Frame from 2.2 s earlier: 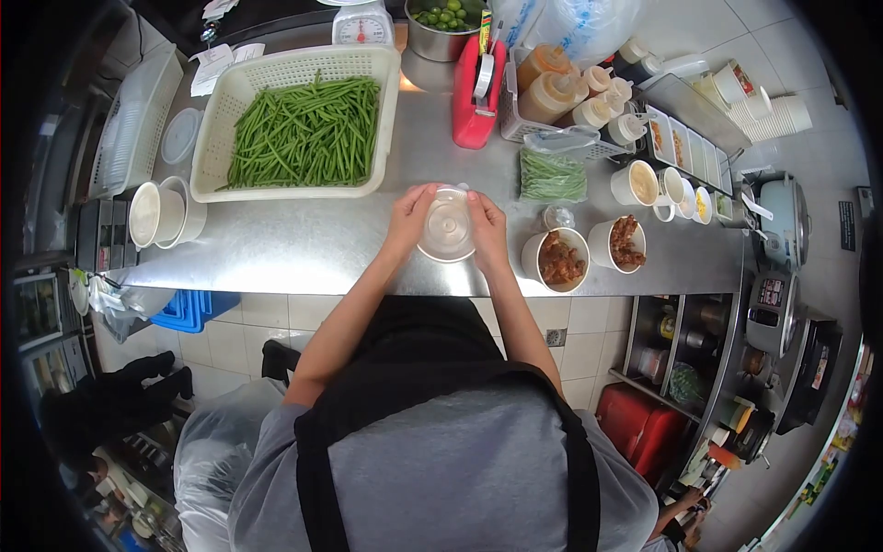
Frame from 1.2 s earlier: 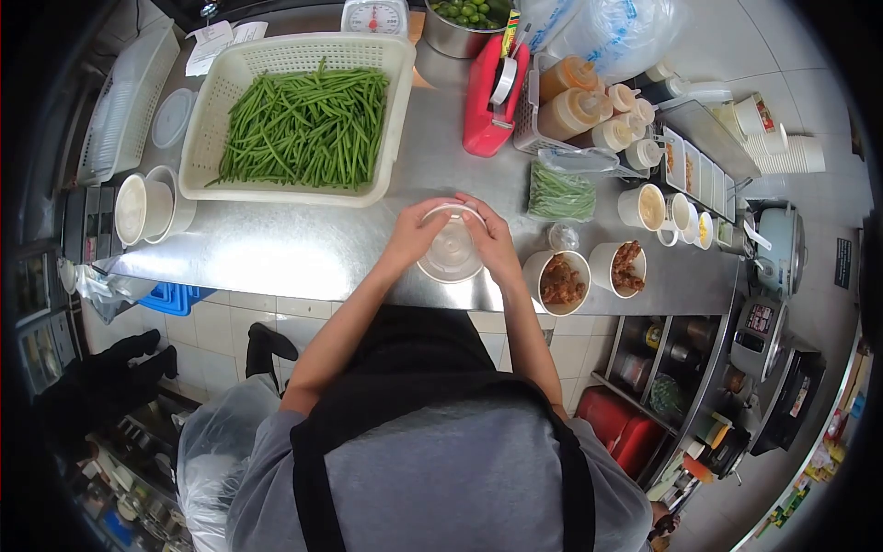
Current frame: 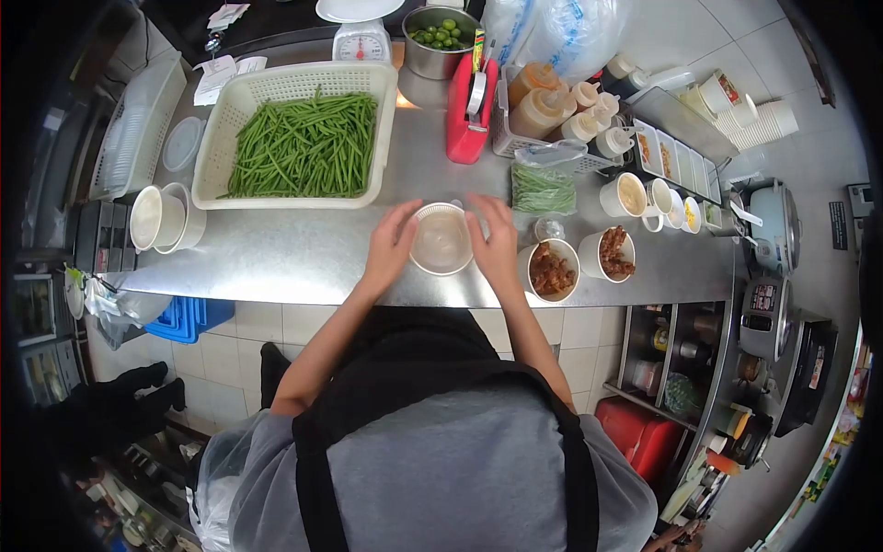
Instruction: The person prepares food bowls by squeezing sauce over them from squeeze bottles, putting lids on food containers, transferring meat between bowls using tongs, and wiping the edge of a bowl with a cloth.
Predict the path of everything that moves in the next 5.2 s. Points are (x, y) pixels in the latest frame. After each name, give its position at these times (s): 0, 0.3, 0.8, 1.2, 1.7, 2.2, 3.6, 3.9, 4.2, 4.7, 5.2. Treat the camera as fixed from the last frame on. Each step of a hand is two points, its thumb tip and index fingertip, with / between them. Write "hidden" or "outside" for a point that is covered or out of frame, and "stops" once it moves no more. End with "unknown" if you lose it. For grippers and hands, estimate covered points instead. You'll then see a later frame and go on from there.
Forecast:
white paper food bowl: (441, 239) (441, 239) (441, 239) (441, 239) (441, 239) (441, 239) (441, 239) (441, 239) (441, 239) (460, 228) (469, 236)
clear round plastic lid: (441, 237) (438, 235) (440, 238) (435, 242) (441, 237) (439, 234) (466, 235) (466, 235) (466, 235) (464, 230) (475, 238)
left hand: (417, 219)/(421, 202) (421, 237)/(433, 209) (423, 240)/(429, 203) (417, 273)/(438, 204) (425, 244)/(418, 203) (419, 212)/(430, 202) (482, 136)/(477, 137) (465, 139)/(462, 132) (450, 178)/(441, 161) (445, 196)/(444, 180) (434, 206)/(459, 195)
right hand: (467, 219)/(469, 197) (444, 242)/(444, 214) (455, 242)/(464, 202) (430, 286)/(447, 200) (454, 225)/(466, 194) (442, 214)/(460, 178) (487, 291)/(492, 296) (499, 304)/(494, 295) (490, 286)/(483, 284) (475, 257)/(470, 261) (499, 234)/(480, 217)

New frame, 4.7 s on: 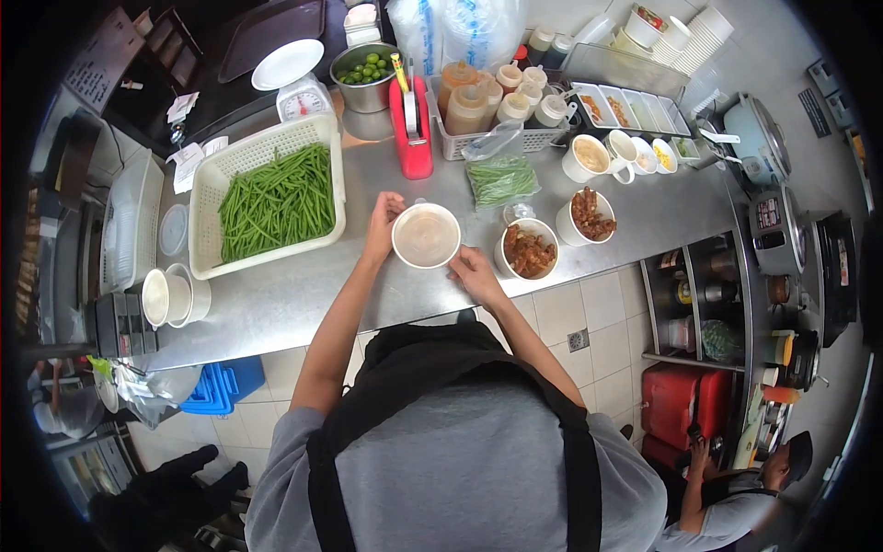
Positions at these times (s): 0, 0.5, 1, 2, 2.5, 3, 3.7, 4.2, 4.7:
white paper food bowl: (426, 236) (434, 239) (434, 255) (377, 314) (355, 337) (219, 378) (157, 331) stops
clear round plastic lid: (426, 235) (434, 238) (446, 266) (387, 322) (361, 342) (218, 379) (155, 330) stops
left hand: (408, 212)/(402, 198) (390, 221)/(415, 206) (447, 281)/(420, 224) (381, 300)/(374, 273) (348, 321)/(352, 299) (204, 395)/(213, 363) (151, 345)/(167, 340) (103, 343)/(101, 341) (109, 236)/(101, 228)
right hand: (450, 258)/(447, 263) (463, 230)/(443, 220) (478, 235)/(450, 226) (402, 265)/(385, 266) (361, 293)/(352, 299) (228, 318)/(219, 308) (185, 304)/(191, 305) (196, 290)/(198, 297) (93, 225)/(94, 226)

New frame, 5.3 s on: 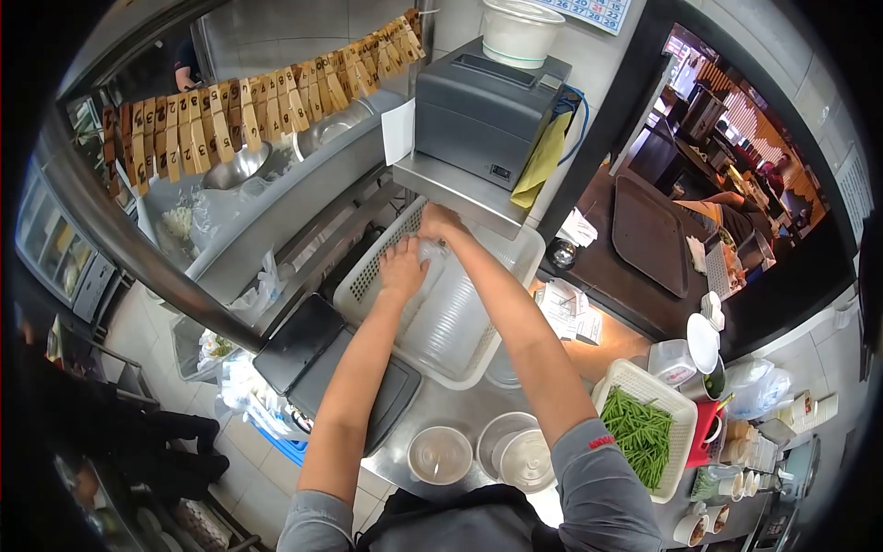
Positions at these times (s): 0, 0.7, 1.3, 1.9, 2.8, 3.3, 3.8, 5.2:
clear round plastic lid: hidden hidden (438, 219) (571, 346) (730, 495) (681, 528) (660, 494) (664, 486)
clear round plastic lid: (505, 366) (505, 366) (505, 366) (505, 366) (494, 337) (512, 342) (514, 339) (649, 499)
sauce squeeze bottle: (745, 462) (745, 462) (745, 462) (745, 462) (745, 462) (745, 462) (745, 462) (735, 548)
left hand: (427, 264)/(413, 240) (429, 263)/(419, 238) (419, 234)/(404, 217) (567, 395)/(576, 386) (503, 355)/(518, 336) (529, 353)/(537, 327) (539, 338)/(542, 313) (647, 532)/(654, 525)
right hand: (421, 236)/(428, 217) (426, 235)/(429, 227) (459, 204)/(463, 205) (618, 375)/(632, 370) (740, 527)/(746, 531) outside (670, 518)/(682, 518) (726, 549)/(737, 541)

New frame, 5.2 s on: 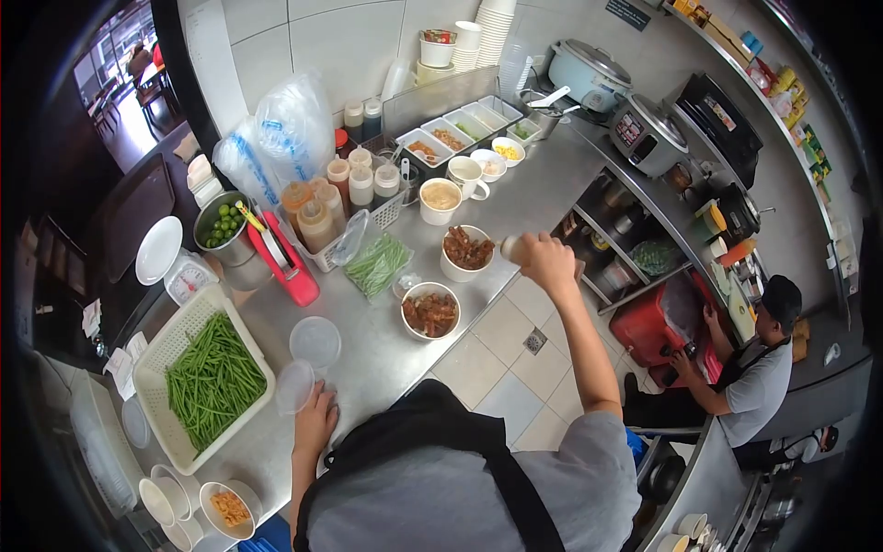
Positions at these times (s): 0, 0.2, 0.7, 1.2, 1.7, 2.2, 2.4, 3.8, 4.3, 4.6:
sauce squeeze bottle: (531, 254) (517, 258) (495, 300) (476, 317) (355, 188) (354, 204) stops
metal tongs: hidden hidden hidden hidden hidden hidden hidden hidden (524, 198) (527, 221)
left hand: (335, 412)/(332, 398) (343, 412)/(342, 397) (331, 412)/(330, 403) (335, 411)/(332, 401) (325, 410)/(322, 397) (358, 396)/(354, 387) (385, 372)/(380, 361) unknown
right hand: (522, 267)/(527, 241) (510, 271)/(509, 247) (491, 325)/(496, 287) (472, 340)/(472, 308) (336, 208)/(349, 166) (345, 217)/(347, 188) (388, 171)/(386, 163) unknown

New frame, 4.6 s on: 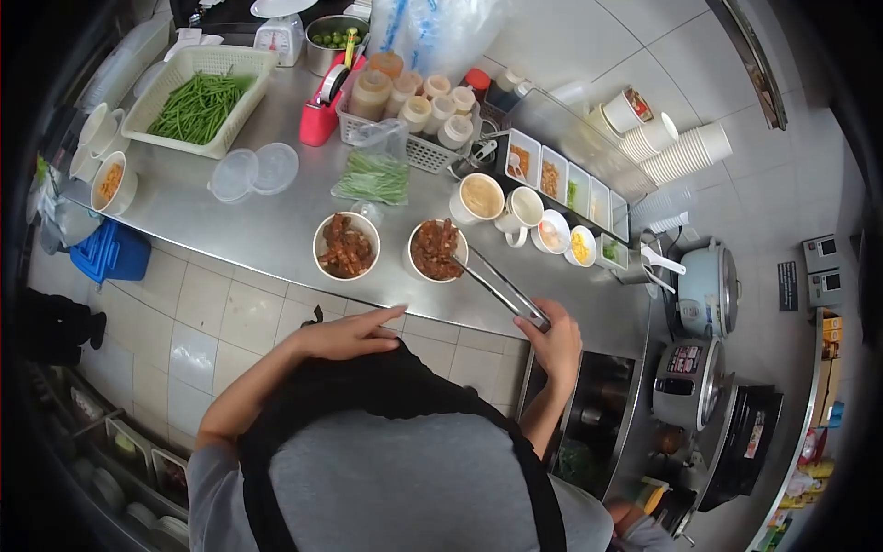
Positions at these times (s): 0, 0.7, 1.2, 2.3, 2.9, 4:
metal tongs: (502, 288) (486, 244) (482, 236) (488, 256) (471, 258) (465, 256)
left hand: (392, 349)/(401, 309) (419, 269)/(408, 238) (422, 264)/(410, 238) (419, 267)/(412, 240) (428, 271)/(418, 248) (426, 271)/(417, 248)
right hand: (520, 323)/(536, 305) (511, 241)/(506, 225) (509, 230)/(499, 214) (511, 266)/(525, 252) (486, 278)/(498, 273) (482, 271)/(492, 263)

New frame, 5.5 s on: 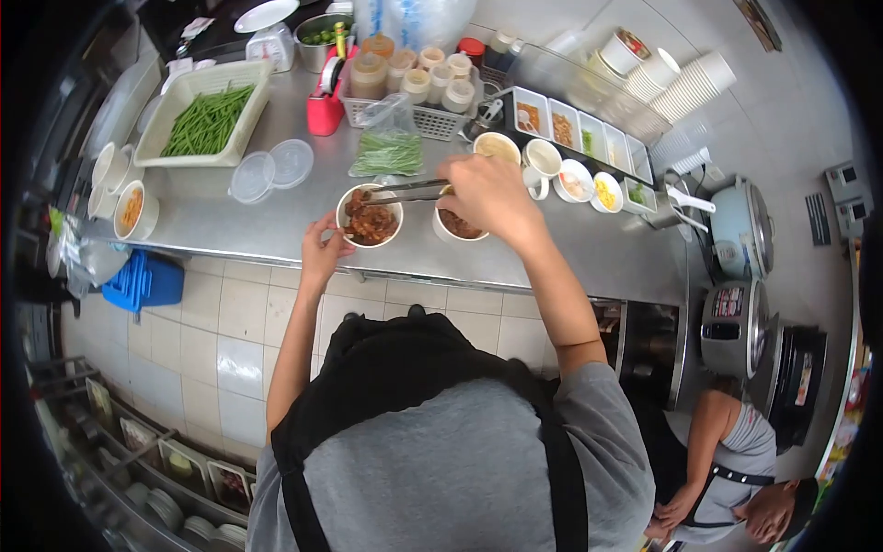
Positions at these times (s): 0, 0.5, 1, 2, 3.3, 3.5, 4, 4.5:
metal tongs: (411, 192) (642, 186) (692, 201) hidden hidden hidden hidden hidden
beige cloth: hidden hidden hidden hidden hidden (154, 135) (164, 92) (176, 202)
left hand: (341, 231)/(340, 212) (316, 227)/(317, 212) (304, 221)/(301, 208) (302, 209)/(300, 194) (141, 114)/(145, 106) (153, 121)/(155, 113) (157, 90)/(159, 88) (162, 198)/(175, 181)
right hand: (444, 203)/(451, 188) (642, 215)/(638, 206) (701, 215)/(701, 216) (632, 141)/(628, 128) (284, 227)/(285, 227) (276, 216)/(278, 214) (236, 220)/(239, 217) (175, 233)/(190, 194)

